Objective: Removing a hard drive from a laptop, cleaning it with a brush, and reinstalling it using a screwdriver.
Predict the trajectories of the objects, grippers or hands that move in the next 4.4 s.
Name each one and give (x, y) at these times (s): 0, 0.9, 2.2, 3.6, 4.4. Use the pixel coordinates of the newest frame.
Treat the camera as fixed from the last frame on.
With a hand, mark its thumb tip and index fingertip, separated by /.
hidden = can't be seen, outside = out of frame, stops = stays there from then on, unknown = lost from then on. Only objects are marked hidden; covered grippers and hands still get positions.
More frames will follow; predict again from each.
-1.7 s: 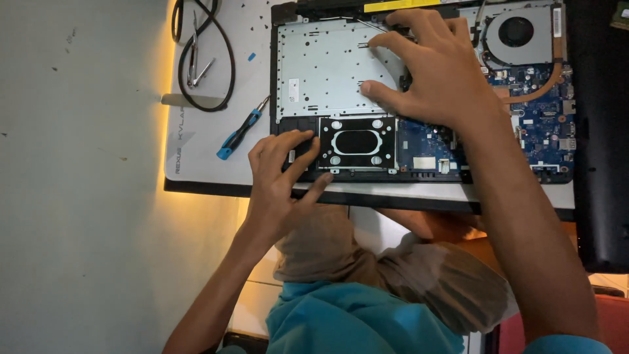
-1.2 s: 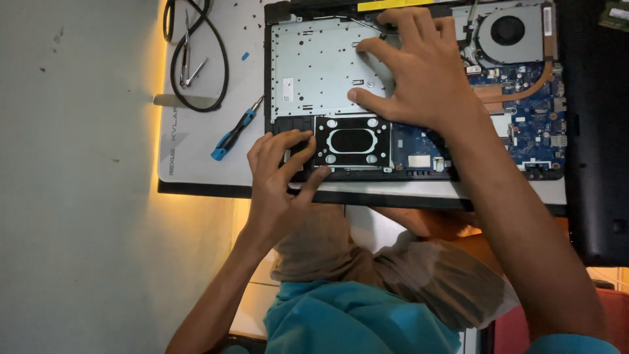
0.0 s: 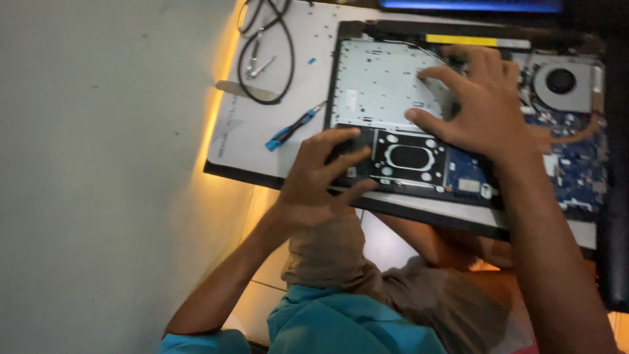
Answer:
blue and black screwdriver: (293, 128) (421, 0) (449, 60) (435, 60) (438, 58)
tiny black screw: hidden hidden (385, 61) (377, 49) (378, 46)
left hand: (373, 188)/(370, 153) outside (378, 64)/(378, 65) (372, 56)/(376, 51) (369, 49)/(377, 50)
right hand: (410, 119)/(426, 74) (447, 11)/(428, 1) (444, 57)/(451, 52) (428, 67)/(439, 53) (435, 63)/(443, 48)

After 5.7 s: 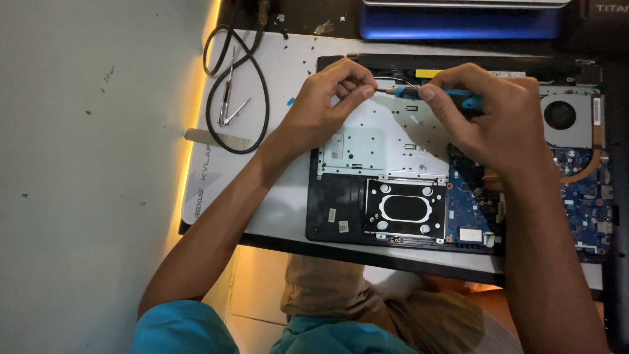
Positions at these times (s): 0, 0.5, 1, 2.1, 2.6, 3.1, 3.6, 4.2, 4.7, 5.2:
blue and black screwdriver: (432, 94) (526, 128) (514, 147) (495, 150) (488, 143) (488, 136) (486, 141) (471, 137) (475, 142) (476, 146)
opened black laptop: (455, 151) (451, 148) (454, 145) (456, 143) (454, 141) (449, 136) (445, 138) (451, 138) (446, 136) (446, 134)
tiny black screw: (376, 89) (459, 141) hidden hidden hidden hidden hidden hidden hidden hidden
left hand: (370, 92)/(373, 93) (448, 154)/(445, 150) (437, 165)/(441, 159) (442, 167)/(437, 164) (448, 168)/(440, 163) (460, 169)/(453, 155) (458, 171)/(452, 153) (449, 173)/(454, 159) (449, 169)/(455, 160) (449, 169)/(454, 153)
right hand: (424, 90)/(434, 83) (498, 130)/(517, 126) (486, 149)/(504, 144) (478, 156)/(490, 144) (473, 140)/(511, 130) (469, 138)/(515, 128) (470, 142)/(538, 144) (460, 137)/(495, 118) (485, 143)/(503, 124) (471, 146)/(496, 138)

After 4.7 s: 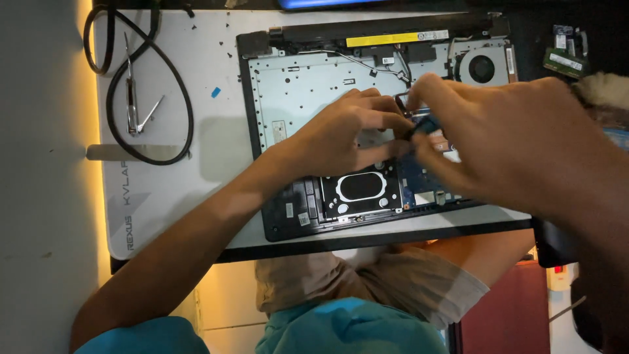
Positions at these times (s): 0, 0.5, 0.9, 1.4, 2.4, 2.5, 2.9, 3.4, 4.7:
blue and black screwdriver: (425, 126) (426, 130) (428, 131) (429, 138) (436, 133) (443, 131) (438, 130) (442, 134) (430, 128)
left hand: (401, 156)/(406, 145) (403, 157)/(405, 139) (386, 140)/(389, 147) (382, 140)/(386, 149) (376, 153)/(385, 154) (375, 150)/(385, 152) (375, 151)/(384, 151) (373, 152)/(385, 154) (372, 153)/(388, 154)
right hand: (435, 126)/(449, 105) (422, 131)/(445, 119) (435, 136)/(447, 109) (434, 142)/(449, 125) (434, 142)/(456, 106) (436, 138)/(464, 126) (435, 139)/(454, 121) (438, 140)/(462, 123) (452, 126)/(444, 133)

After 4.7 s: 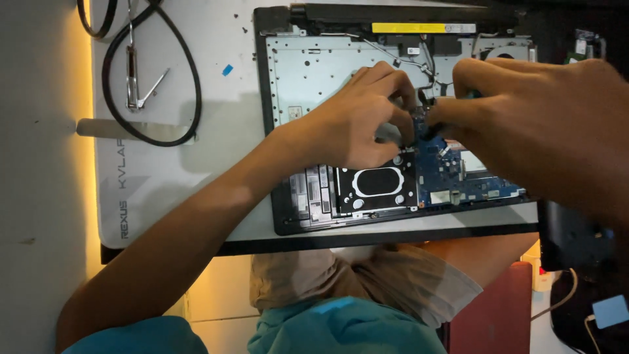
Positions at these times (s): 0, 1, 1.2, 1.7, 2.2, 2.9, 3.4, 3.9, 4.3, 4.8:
blue and black screwdriver: (444, 124) (461, 132) (458, 130) (455, 131) (457, 133) (437, 136) (456, 131) (460, 133) (455, 137) (471, 126)
left hand: (384, 145)/(400, 147) (386, 147)/(401, 148) (384, 146)/(397, 148) (382, 148)/(399, 149) (387, 147)/(401, 149) (392, 152)/(399, 149) (390, 172)/(402, 146) (386, 172)/(401, 144) (371, 190)/(389, 136) (363, 195)/(393, 133)
right hand: (468, 123)/(458, 129) (449, 132)/(490, 123) (450, 143)/(479, 107) (443, 147)/(476, 118) (461, 136)/(478, 118) (448, 106)/(499, 138) (438, 138)/(475, 114) (456, 141)/(473, 126) (449, 157)/(465, 128) (451, 133)/(473, 122)

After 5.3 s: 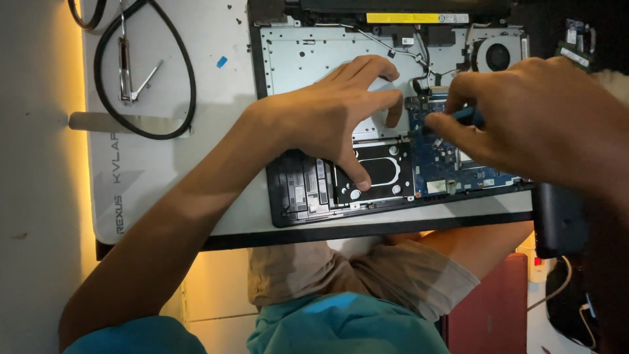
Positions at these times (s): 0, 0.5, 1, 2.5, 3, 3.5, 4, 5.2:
blue and black screwdriver: (459, 117) (457, 116) (456, 111) (461, 109) (452, 32) (452, 10) (438, 20) (431, 25)
left hand: (357, 185)/(385, 123) (355, 192)/(384, 120) (314, 178)/(382, 127) (319, 172)/(371, 112) outside outside outside (362, 8)/(359, 13)
right hand: (443, 122)/(474, 109) (450, 128)/(462, 109) (440, 111)/(471, 105) (440, 113)/(461, 100) (447, 55)/(443, 15) (455, 33)/outside (441, 37)/outside (424, 42)/(425, 9)

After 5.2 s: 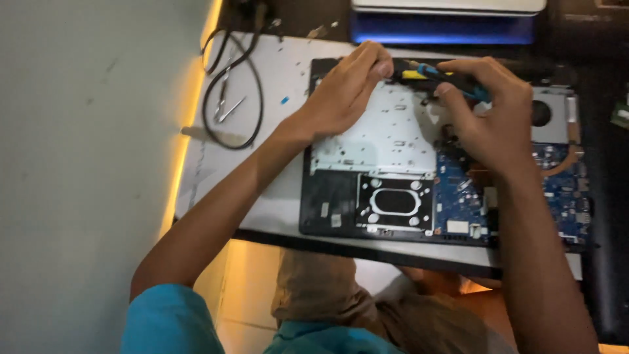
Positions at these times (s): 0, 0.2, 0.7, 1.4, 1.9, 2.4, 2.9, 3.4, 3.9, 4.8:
blue and black screwdriver: (450, 80) (451, 83) (446, 89) (448, 94) (449, 93) (443, 96) (438, 99) (453, 91) (416, 190) (417, 223)
tiny black screw: hidden hidden (390, 70) (391, 74) (393, 75) (390, 75) (387, 77) (391, 80) (369, 195) (382, 218)
left hand: (383, 66)/(384, 70) (388, 75)/(396, 74) (383, 73)/(387, 53) (384, 74)/(389, 53) (385, 81)/(392, 62) (383, 80)/(387, 62) (385, 76)/(387, 65) (384, 83)/(386, 73) (362, 205)/(348, 196) (378, 224)/(379, 220)
right hand: (445, 92)/(443, 67) (442, 97)/(443, 70) (442, 104)/(439, 78) (440, 106)/(436, 83) (440, 106)/(436, 82) (437, 107)/(434, 85) (435, 108)/(432, 89) (446, 104)/(444, 80) (415, 195)/(406, 174) (403, 228)/(406, 214)

